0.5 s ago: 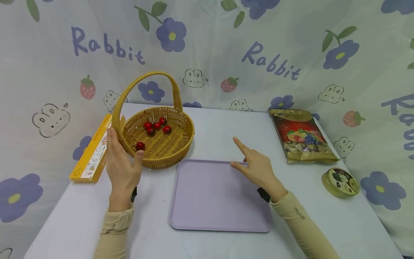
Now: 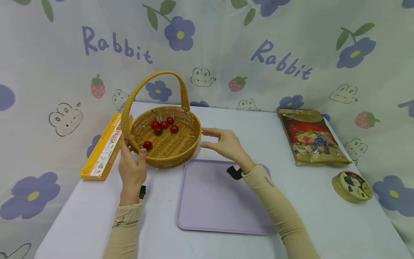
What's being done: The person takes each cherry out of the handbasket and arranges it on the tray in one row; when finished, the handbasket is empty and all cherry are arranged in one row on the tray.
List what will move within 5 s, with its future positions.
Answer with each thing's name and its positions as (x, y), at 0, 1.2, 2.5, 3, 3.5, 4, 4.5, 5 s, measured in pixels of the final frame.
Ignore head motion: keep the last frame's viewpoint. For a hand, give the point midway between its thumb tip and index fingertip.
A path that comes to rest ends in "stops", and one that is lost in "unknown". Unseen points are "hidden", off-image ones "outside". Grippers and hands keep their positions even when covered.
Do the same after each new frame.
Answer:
red cherry: (148, 145) (148, 145) hidden hidden hidden hidden (153, 138) (156, 134)
right hand: (197, 137) (144, 138) (134, 147) (136, 150) (138, 147) (143, 144) (147, 139) (151, 134)

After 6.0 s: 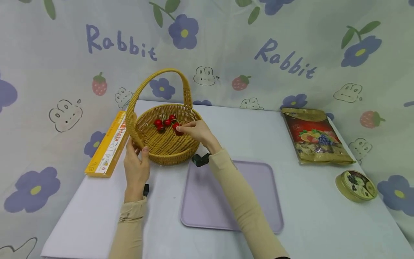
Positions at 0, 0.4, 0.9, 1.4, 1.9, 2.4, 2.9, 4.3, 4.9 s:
red cherry: (179, 131) (188, 135) (199, 145) (200, 157) (200, 163) (199, 163) stops
right hand: (174, 129) (183, 133) (194, 143) (196, 156) (195, 160) (194, 162) (192, 164) (195, 137) (177, 118)

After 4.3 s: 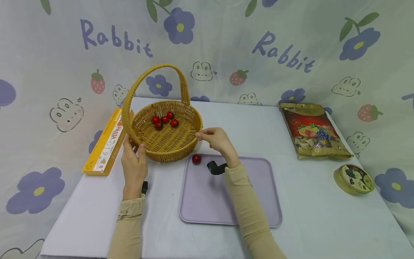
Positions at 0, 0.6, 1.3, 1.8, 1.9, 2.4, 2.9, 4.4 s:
red cherry: (158, 126) (158, 126) (158, 126) hidden hidden hidden hidden (162, 109)
right hand: (192, 134) (174, 115) (148, 119) (147, 124) (147, 126) (148, 131) (148, 131) (156, 107)

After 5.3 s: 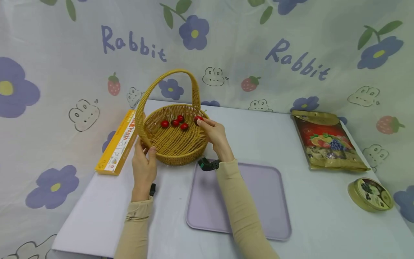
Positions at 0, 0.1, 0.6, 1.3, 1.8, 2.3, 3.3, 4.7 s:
red cherry: (198, 120) (202, 122) (212, 135) (215, 150) (215, 158) (215, 162) stops
right hand: (195, 119) (198, 120) (207, 134) (210, 149) (210, 157) (210, 161) (211, 164) (206, 122)

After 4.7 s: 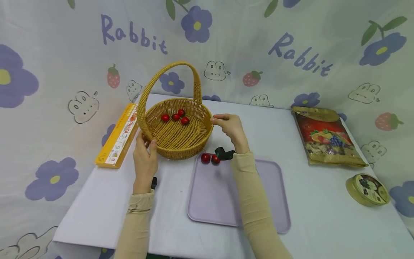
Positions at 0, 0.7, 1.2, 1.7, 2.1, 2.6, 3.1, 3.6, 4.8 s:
red cherry: (165, 118) (165, 118) (165, 118) (165, 118) (165, 118) (164, 116) (161, 115) (160, 113) (193, 96)
right hand: (208, 117) (180, 110) (167, 116) (162, 116) (161, 113) (164, 110) (156, 110) (157, 109) (192, 93)

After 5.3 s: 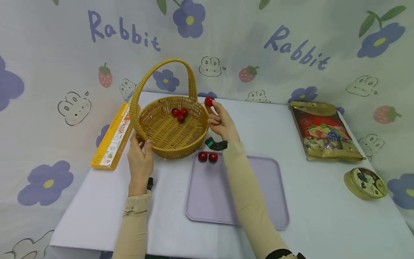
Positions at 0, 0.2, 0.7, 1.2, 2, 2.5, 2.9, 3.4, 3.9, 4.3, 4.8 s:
red cherry: (209, 101) (218, 106) (230, 118) (233, 131) (232, 139) (228, 149) (225, 157) (224, 161) stops
right hand: (208, 99) (218, 104) (230, 117) (233, 129) (231, 141) (224, 150) (220, 161) (219, 162) (223, 144) (220, 115) (191, 103)

